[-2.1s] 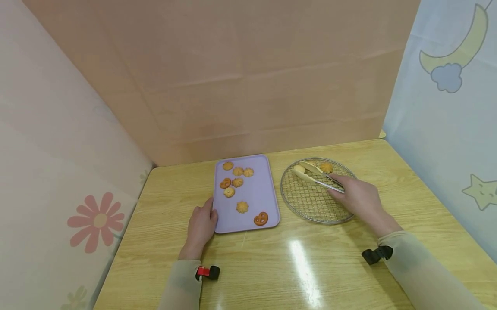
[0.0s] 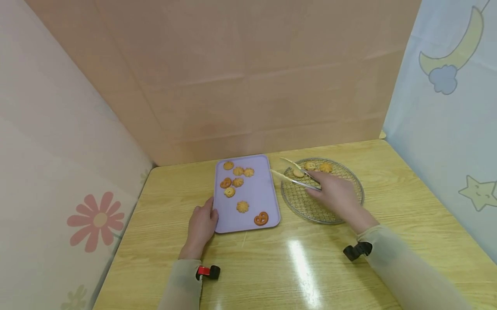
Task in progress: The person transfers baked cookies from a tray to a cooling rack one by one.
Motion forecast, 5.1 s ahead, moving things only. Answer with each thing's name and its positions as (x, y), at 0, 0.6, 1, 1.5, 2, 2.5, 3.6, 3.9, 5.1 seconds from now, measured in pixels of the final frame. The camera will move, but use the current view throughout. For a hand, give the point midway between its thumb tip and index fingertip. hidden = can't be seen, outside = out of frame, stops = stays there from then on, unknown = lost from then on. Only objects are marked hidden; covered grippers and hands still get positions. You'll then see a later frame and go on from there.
yellow-tipped metal tongs: (297, 174) (278, 175) (271, 175) (267, 175) stops
right hand: (312, 181) (292, 180) (286, 180) (280, 181) stops

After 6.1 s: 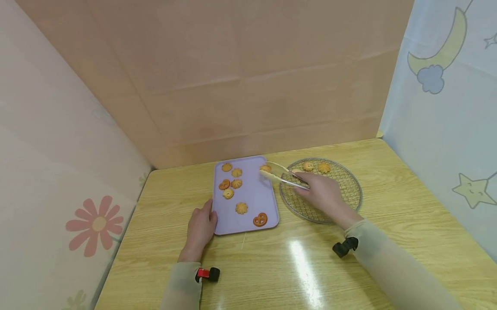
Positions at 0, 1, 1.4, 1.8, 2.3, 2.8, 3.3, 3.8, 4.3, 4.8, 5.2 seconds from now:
yellow-tipped metal tongs: (284, 176) (316, 179) (331, 180) (343, 182) (356, 183) (361, 184) (361, 186) (361, 186) (358, 182) (333, 176) (307, 170)
flower-shaped golden cookie: (266, 169) (296, 169) (310, 169) (321, 169) (334, 168) (338, 170) (340, 174) stops
right hand: (298, 182) (334, 188) (347, 190) (361, 191) (373, 192) (380, 194) (380, 195) (380, 195) (375, 192) (349, 184) (323, 178)

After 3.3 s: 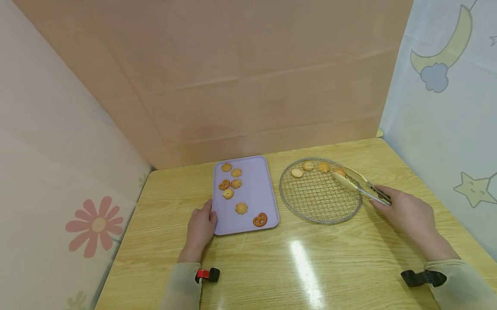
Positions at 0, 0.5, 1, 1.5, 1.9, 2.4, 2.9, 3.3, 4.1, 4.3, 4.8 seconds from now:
yellow-tipped metal tongs: (361, 185) (361, 186) (358, 181) (333, 176) (307, 170) (283, 167) (262, 167) (250, 167) (246, 167) stops
right hand: (380, 194) (380, 195) (375, 191) (349, 183) (323, 177) (298, 173) (274, 171) (263, 171) (255, 170) stops

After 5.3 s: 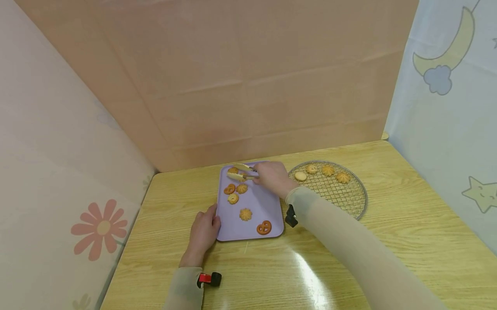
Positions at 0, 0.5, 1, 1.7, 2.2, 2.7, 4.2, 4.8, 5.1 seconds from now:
yellow-tipped metal tongs: (247, 172) (247, 173) (246, 172) (258, 169) (269, 170) (281, 175) (334, 184) (326, 190) (321, 192)
scalloped golden-brown cookie: (233, 171) (234, 171) (232, 169) (241, 165) (250, 164) (261, 168) (311, 174) (304, 181) (298, 184)
right hand: (259, 179) (257, 178) (256, 176) (270, 174) (281, 176) (295, 181) (352, 194) (345, 200) (339, 201)

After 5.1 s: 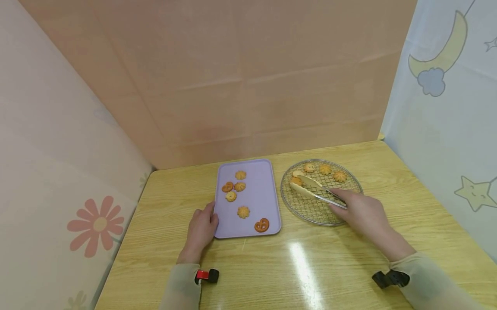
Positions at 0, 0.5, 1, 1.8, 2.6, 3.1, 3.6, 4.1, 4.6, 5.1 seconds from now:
yellow-tipped metal tongs: (318, 190) (314, 191) (314, 192) (314, 190) (301, 183) (280, 178) (265, 176) (258, 174) stops
right hand: (335, 199) (332, 198) (330, 199) (331, 197) (317, 190) (295, 184) (278, 181) (271, 180) (268, 180) (267, 180)

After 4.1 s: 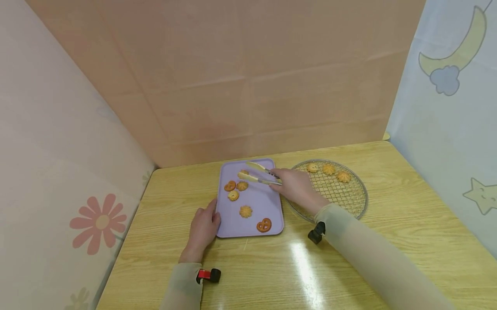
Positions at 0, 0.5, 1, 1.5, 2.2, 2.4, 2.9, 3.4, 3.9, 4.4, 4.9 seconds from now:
yellow-tipped metal tongs: (261, 174) (258, 175) (257, 175) (259, 174) (259, 175) (259, 175) (260, 172) (271, 171) (287, 171) (298, 174) (285, 178)
flower-shaped golden cookie: (243, 174) (243, 174) (243, 174) (245, 172) (245, 172) (245, 172) (246, 168) (254, 167) (268, 165) (269, 174) (269, 174)
right hand: (274, 180) (271, 180) (270, 179) (271, 179) (271, 179) (271, 179) (273, 178) (284, 177) (300, 179) (311, 180) (299, 184)

